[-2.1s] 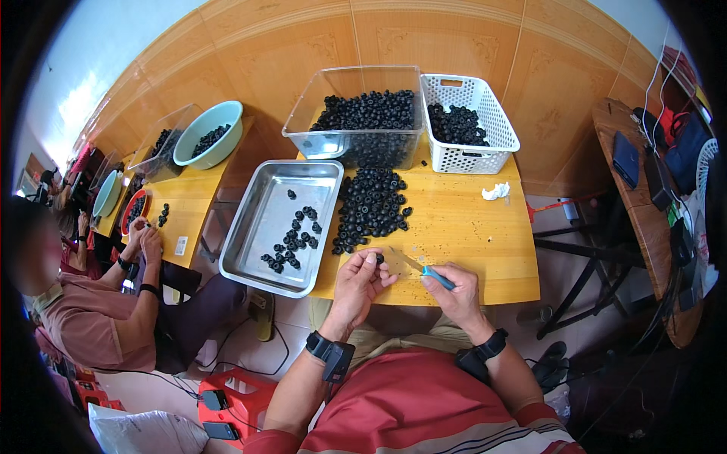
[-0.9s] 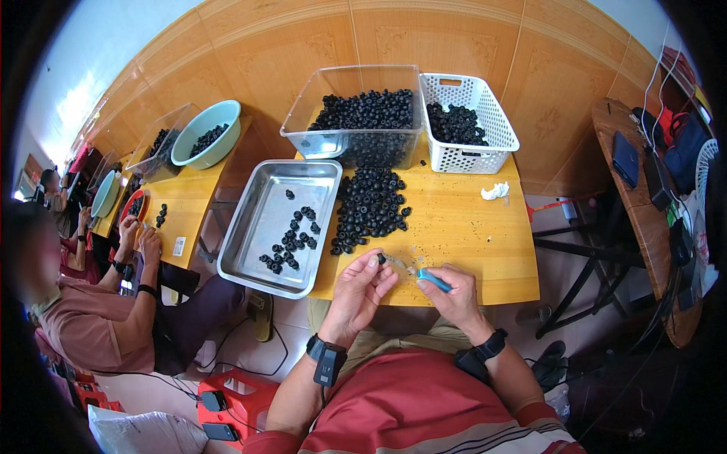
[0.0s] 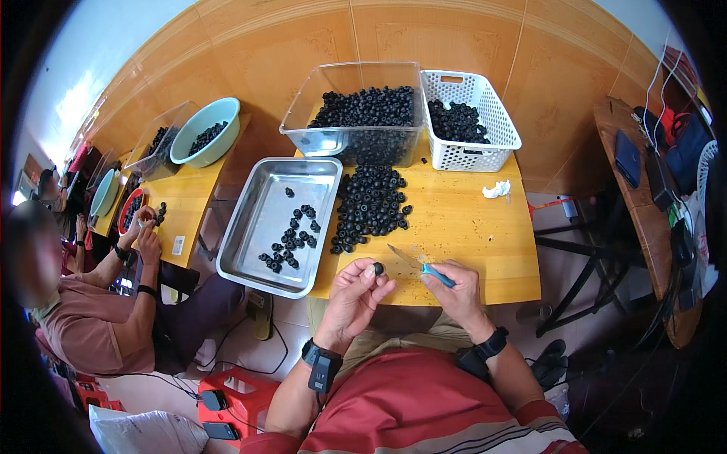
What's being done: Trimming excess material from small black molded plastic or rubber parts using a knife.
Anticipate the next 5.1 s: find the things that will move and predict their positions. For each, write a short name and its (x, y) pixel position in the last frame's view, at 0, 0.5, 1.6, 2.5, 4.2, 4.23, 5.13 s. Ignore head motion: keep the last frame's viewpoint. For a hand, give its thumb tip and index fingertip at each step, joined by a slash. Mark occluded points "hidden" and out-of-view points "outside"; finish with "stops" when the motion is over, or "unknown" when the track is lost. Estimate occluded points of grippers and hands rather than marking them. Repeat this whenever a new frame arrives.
left hand: (369, 271)/(374, 264) (370, 271)/(375, 262) (340, 264)/(345, 248) (373, 267)/(374, 260) (370, 270)/(376, 264) (370, 271)/(375, 265) (315, 255)/(309, 241)
right hand: (423, 277)/(427, 270) (416, 291)/(422, 277) (423, 281)/(425, 272) (424, 280)/(426, 272) (418, 286)/(422, 277) (418, 286)/(421, 276) (422, 281)/(424, 273)

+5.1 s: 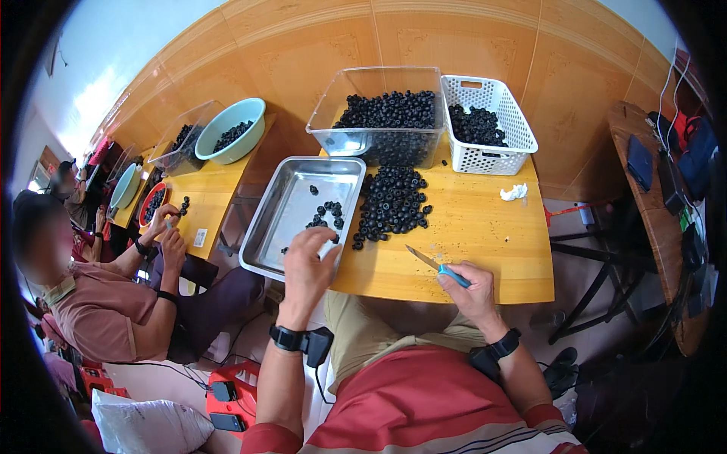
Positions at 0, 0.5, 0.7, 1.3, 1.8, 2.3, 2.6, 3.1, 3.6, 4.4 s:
small black molded part: (357, 246) (370, 250) (376, 252) (392, 257) (396, 259) (397, 265) (393, 268) (397, 267) (400, 273) hidden
left hand: (337, 249)/(333, 236) (354, 259)/(360, 245) (357, 263)/(365, 249) (389, 263)/(391, 248) (388, 263)/(393, 251) (389, 268)/(393, 261) (384, 272)/(388, 263) (387, 270)/(392, 261) (390, 276)/(395, 268) (370, 252)/(375, 240)

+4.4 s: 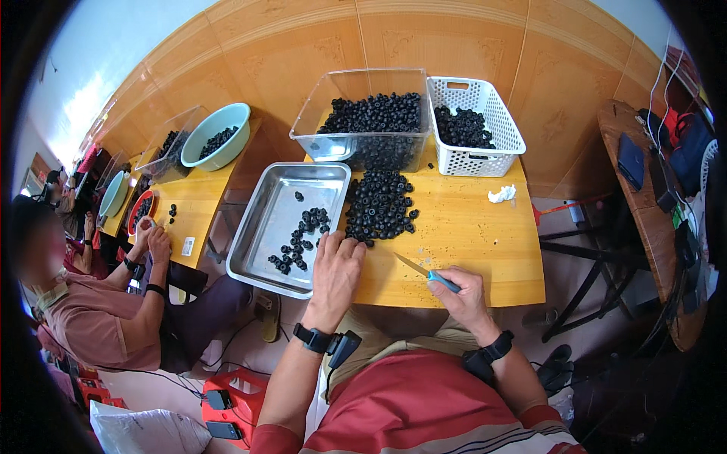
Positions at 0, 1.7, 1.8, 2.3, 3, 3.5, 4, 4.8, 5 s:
blue-handled knife: (428, 274) (426, 271) (425, 271) (412, 275) (422, 264) stops
small black molded part: hidden (391, 262) (390, 263) (391, 262) (393, 273) (308, 243) hidden hidden hidden
small black molded part: (369, 243) (369, 243) (369, 243) (369, 243) (369, 243) (369, 243) (377, 248) (389, 256) (393, 257)
left hand: (359, 259)/(363, 247) (384, 264)/(386, 258) (383, 264)/(385, 258) (381, 267)/(386, 261) (383, 277)/(391, 269) (318, 245)/(313, 236) (373, 262)/(378, 248) (387, 261)/(388, 250) (384, 259)/(390, 249)
right hand: (430, 284)/(432, 277) (427, 278)/(428, 272) (426, 278)/(427, 272) (414, 282)/(418, 273) (425, 270)/(428, 265) stops

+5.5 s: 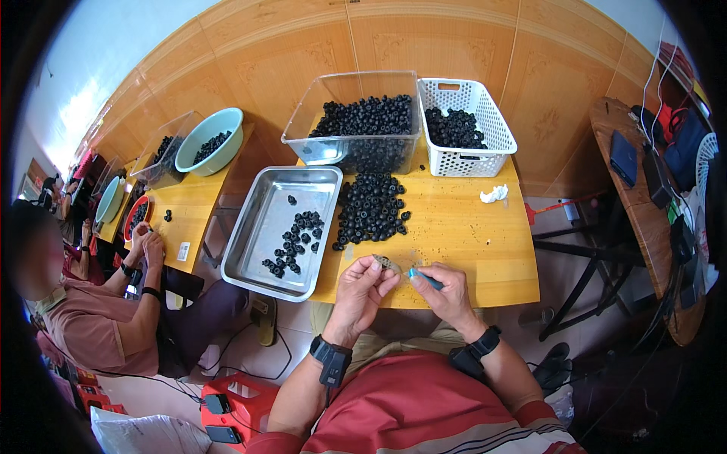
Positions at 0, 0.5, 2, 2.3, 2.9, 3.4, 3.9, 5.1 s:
blue-handled knife: (410, 272) (408, 277) (412, 273) (409, 282) (410, 275) (413, 277) (415, 287) (411, 269)
small black molded part: (384, 262) (383, 266) (388, 280) (383, 274) (384, 284) (412, 289) (412, 297) (369, 254)
left hand: (375, 265)/(379, 261) (374, 269)/(379, 265) (377, 279)/(384, 278) (373, 278)/(380, 272) (373, 282)/(381, 279) (403, 286)/(410, 284) (405, 294)/(412, 294) (358, 255)/(363, 251)
right hand: (412, 279)/(415, 274) (410, 284)/(413, 276) (414, 280)/(417, 272) (412, 289)/(413, 279) (412, 283)/(414, 276) (409, 293)/(414, 282) (413, 300)/(415, 293) (413, 276)/(410, 268)

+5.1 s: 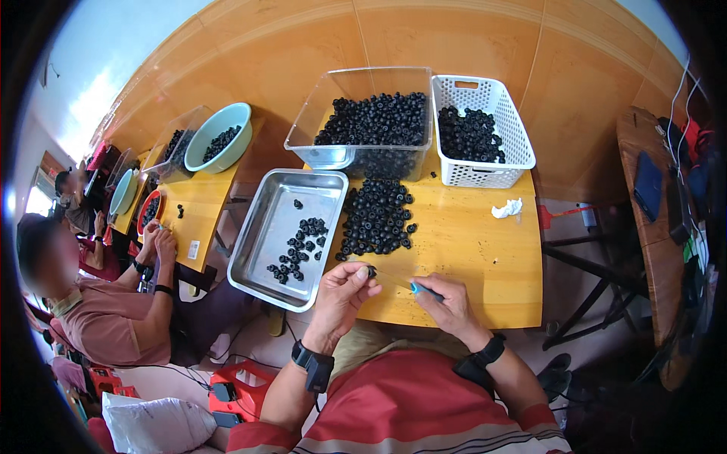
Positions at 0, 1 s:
small black molded part: (370, 271) (384, 280)
left hand: (360, 270)/(365, 266) (374, 279)/(380, 275)

